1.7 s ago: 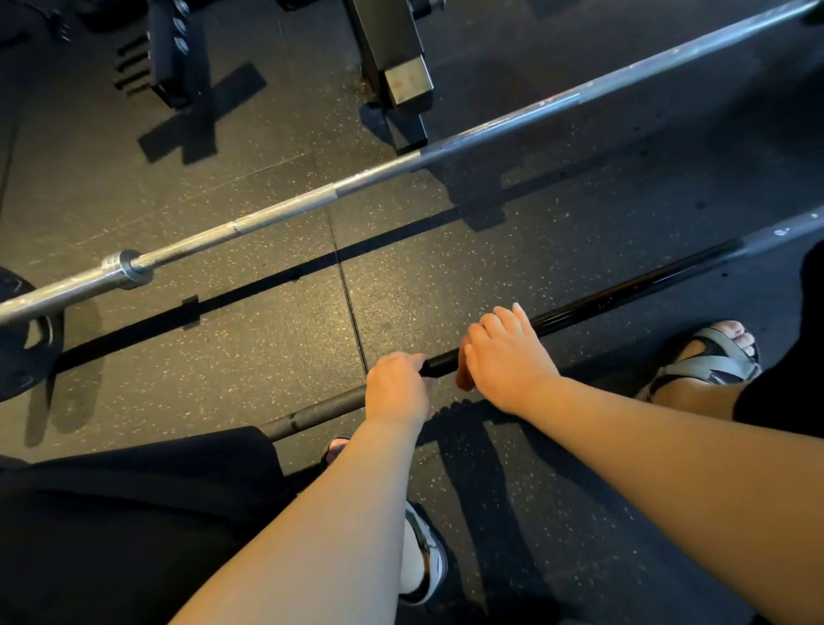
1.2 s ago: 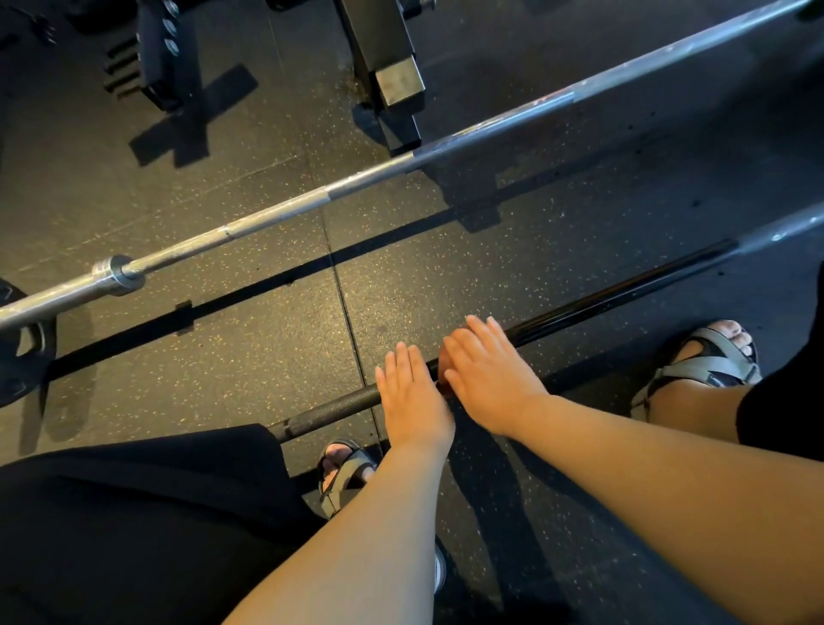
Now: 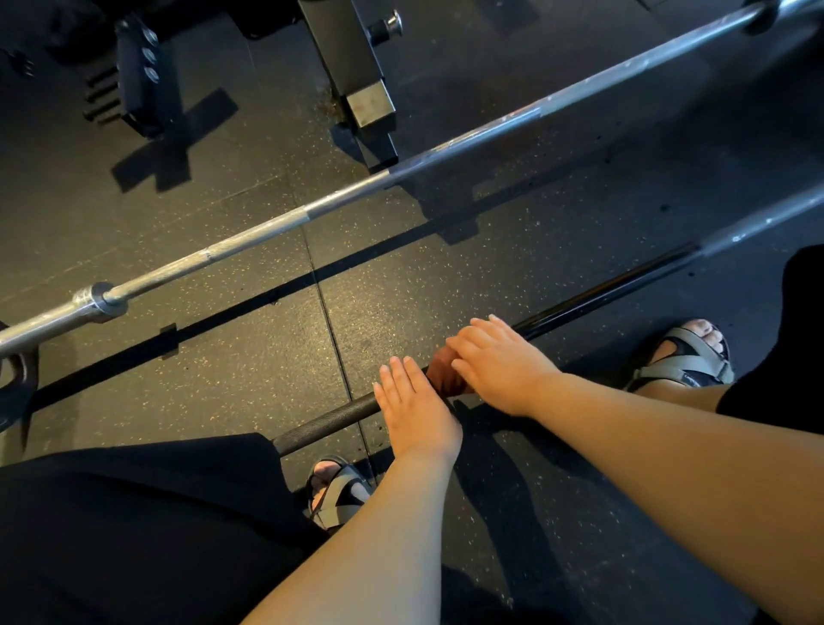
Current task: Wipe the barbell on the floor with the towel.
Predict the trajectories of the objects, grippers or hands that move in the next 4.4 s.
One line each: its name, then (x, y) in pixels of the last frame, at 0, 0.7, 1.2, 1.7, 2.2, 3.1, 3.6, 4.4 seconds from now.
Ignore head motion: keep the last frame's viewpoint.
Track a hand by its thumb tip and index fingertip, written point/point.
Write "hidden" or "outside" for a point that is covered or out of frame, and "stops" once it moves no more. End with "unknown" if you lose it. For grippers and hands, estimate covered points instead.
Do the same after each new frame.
reddish-brown towel: (448, 370) (521, 332) (520, 335) (536, 329) (561, 316) (567, 312) (600, 299) (637, 270)
left hand: (438, 409)/(398, 354) (465, 397)/(428, 344) (488, 389)/(443, 339) (499, 380)/(468, 330) (500, 376)/(472, 330) (545, 363)/(513, 309) (586, 360)/(543, 299) (582, 364)/(550, 296)
right hand: (455, 359)/(448, 333) (540, 315)/(546, 286) (538, 324)/(541, 286) (552, 312)/(561, 277) (583, 300)/(588, 270) (584, 313)/(582, 276) (620, 285)/(617, 254) (626, 276)/(645, 246)

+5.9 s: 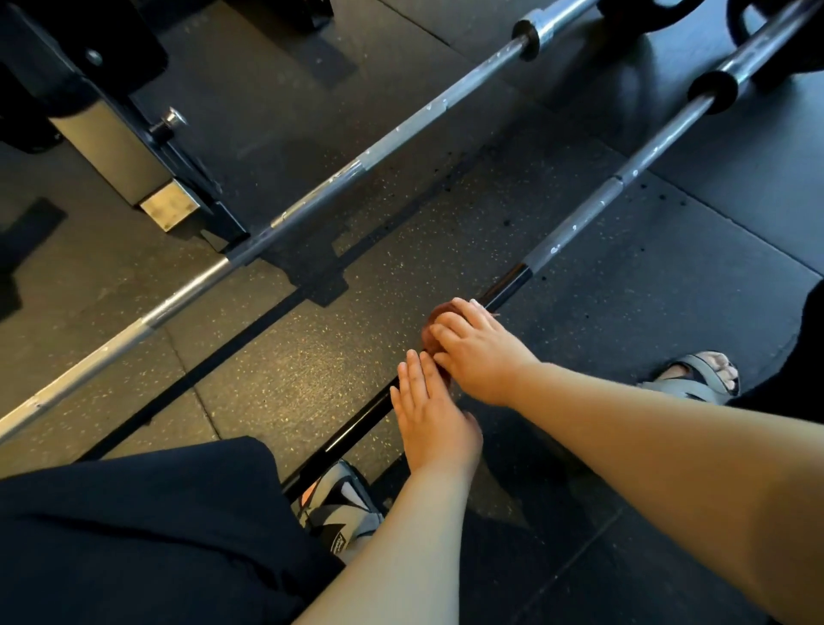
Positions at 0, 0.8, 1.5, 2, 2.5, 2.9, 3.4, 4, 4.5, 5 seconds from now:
reddish-brown towel: (438, 329) (411, 352) (375, 418) (345, 416) (323, 449) (347, 436) (322, 467) (325, 463) (352, 429) (393, 389)
left hand: (461, 406)/(416, 348) (406, 445)/(360, 387) (343, 457)/(309, 423) (319, 453)/(295, 433) (293, 474)/(271, 454) (293, 472)/(274, 453) (285, 482)/(261, 466) (289, 473)/(268, 462) (315, 452)/(294, 441) (355, 423)/(333, 407)
right hand: (443, 367)/(426, 342) (402, 384)/(396, 349) (384, 424)/(362, 397) (343, 446)/(336, 412) (316, 455)/(327, 431) (349, 436)/(354, 418) (314, 459)/(320, 440) (322, 453)/(319, 437) (361, 430)/(365, 411) (409, 399)/(395, 369)

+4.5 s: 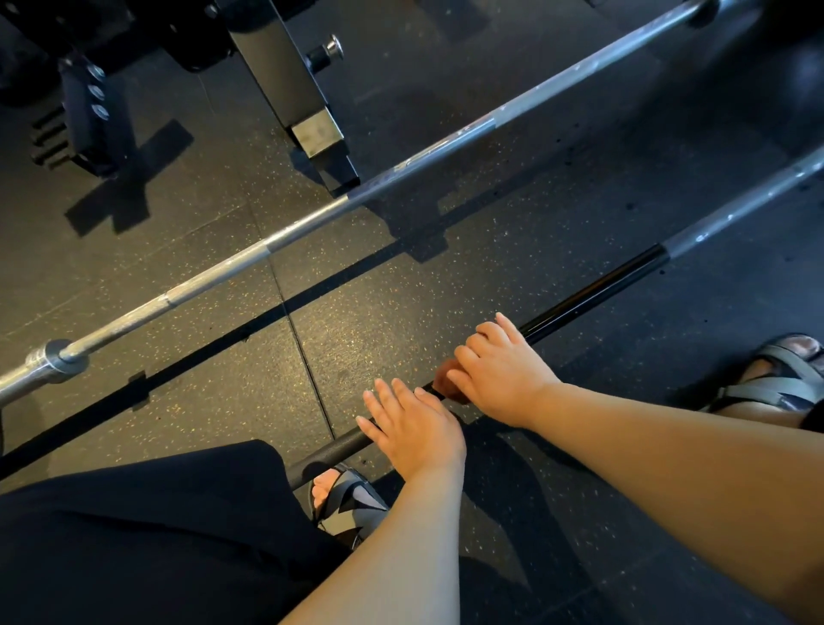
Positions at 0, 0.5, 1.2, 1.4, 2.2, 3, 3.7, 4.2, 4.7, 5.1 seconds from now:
reddish-brown towel: (449, 379) (496, 349) (526, 337) (569, 311) (572, 312) (600, 291) (658, 247) (647, 256) (642, 259) (662, 248)
left hand: (415, 392)/(391, 379) (458, 373)/(434, 354) (512, 345)/(486, 327) (558, 326)/(540, 308) (551, 317)/(535, 307) (570, 302)/(549, 296) (612, 267)/(586, 265) (620, 270)/(593, 269) (621, 261)/(599, 273) (645, 249)/(620, 265)
right hand: (459, 381)/(464, 365) (512, 362)/(501, 330) (544, 344)/(525, 312) (582, 312)/(576, 272) (585, 308)/(577, 277) (614, 292)/(598, 267) (644, 279)/(648, 242) (673, 276)/(634, 242) (663, 262)/(654, 252) (679, 237)/(669, 237)

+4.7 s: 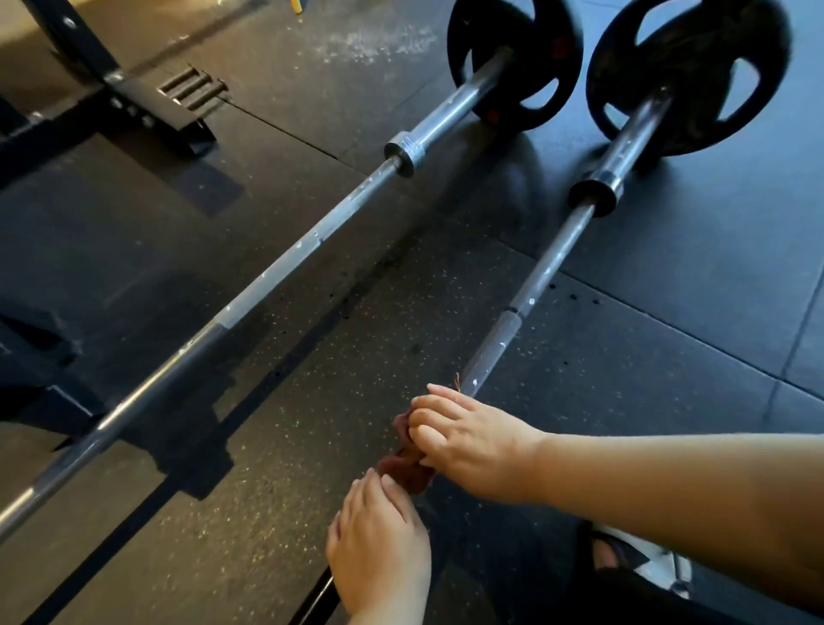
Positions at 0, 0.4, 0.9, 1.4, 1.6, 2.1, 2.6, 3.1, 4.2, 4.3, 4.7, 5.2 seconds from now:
reddish-brown towel: (409, 456) (424, 436) (429, 411) (438, 400) (444, 385) (448, 380) (447, 375) (447, 377) (445, 376) (456, 358) (461, 361) (476, 352)
left hand: (381, 480)/(381, 475) (405, 450)/(403, 452) (425, 420)/(421, 419) (427, 424)/(426, 452) (429, 416)/(423, 440) (435, 407)/(429, 418) (436, 405)/(431, 424) (441, 399)/(435, 421) (453, 382)/(445, 404) (452, 388)/(442, 381) stops
right hand: (429, 456)/(422, 439) (434, 421)/(431, 415) (431, 397)/(444, 402) (439, 379)/(449, 388) (452, 399)/(446, 392) (457, 395)/(450, 388) (455, 392)/(449, 382) (455, 388)/(452, 385) (458, 378)/(455, 378) (467, 395)/(455, 373) (473, 393)/(460, 370) (475, 349)/(472, 345)

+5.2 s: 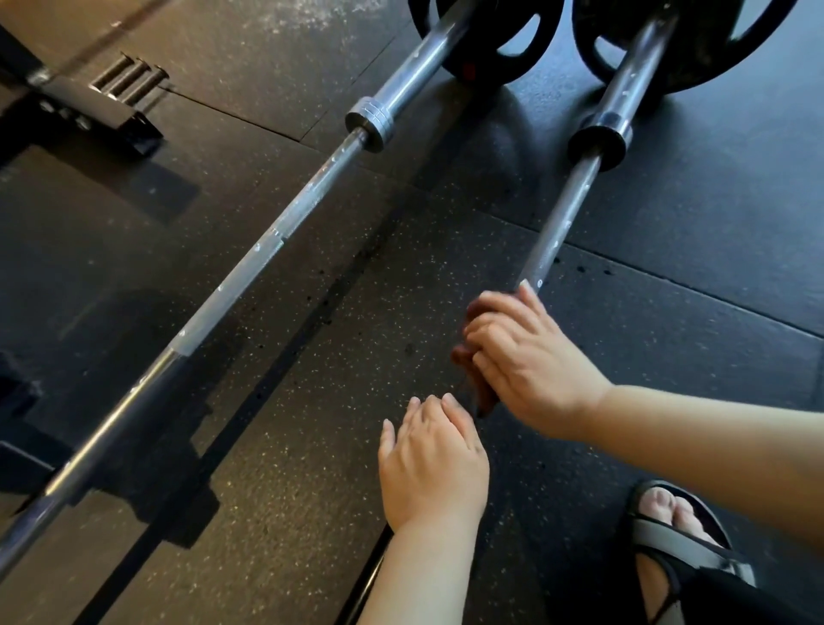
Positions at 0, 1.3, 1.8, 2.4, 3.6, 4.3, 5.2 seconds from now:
reddish-brown towel: (479, 354) (459, 387) (475, 354) (464, 366) (479, 360) (483, 341) (474, 354)
left hand: (451, 399)/(444, 397) (444, 395)/(434, 388) (447, 397)/(435, 393) (456, 405)/(446, 395) (455, 386)/(457, 397) (452, 385)/(463, 409) (449, 395)/(454, 427)
right hand: (477, 353)/(473, 346) (457, 366)/(466, 371) (479, 359)/(467, 347) (469, 398)/(455, 378) (487, 350)/(478, 339) (476, 369)/(466, 350) (467, 369)/(469, 361)

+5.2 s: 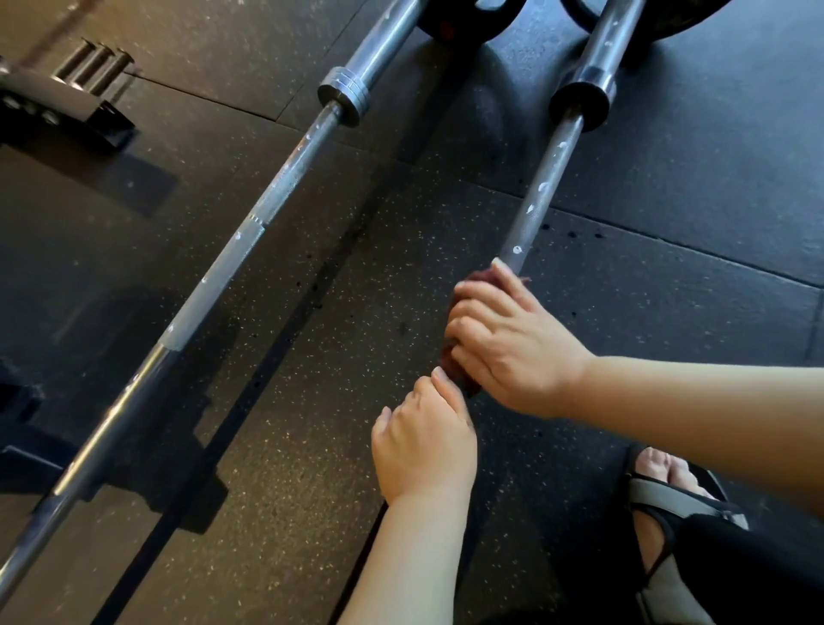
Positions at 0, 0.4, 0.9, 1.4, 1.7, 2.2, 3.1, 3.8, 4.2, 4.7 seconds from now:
reddish-brown towel: (463, 330) (453, 328) (461, 317) (458, 311) (470, 343) (465, 343) (470, 324) (467, 333) (466, 334) (468, 343)
left hand: (439, 373)/(448, 402) (439, 368)/(452, 390) (447, 364)/(458, 385) (453, 357)/(465, 382) (447, 359)/(459, 387) (444, 356)/(456, 383) stops
right hand: (456, 345)/(459, 337) (448, 363)/(444, 356) (459, 353)/(452, 347) (452, 341)/(457, 341) (448, 297)/(470, 308) (452, 316)/(466, 325) (442, 346)/(458, 350) (457, 346)/(455, 341) (455, 349)/(453, 343) (448, 326)/(458, 333)

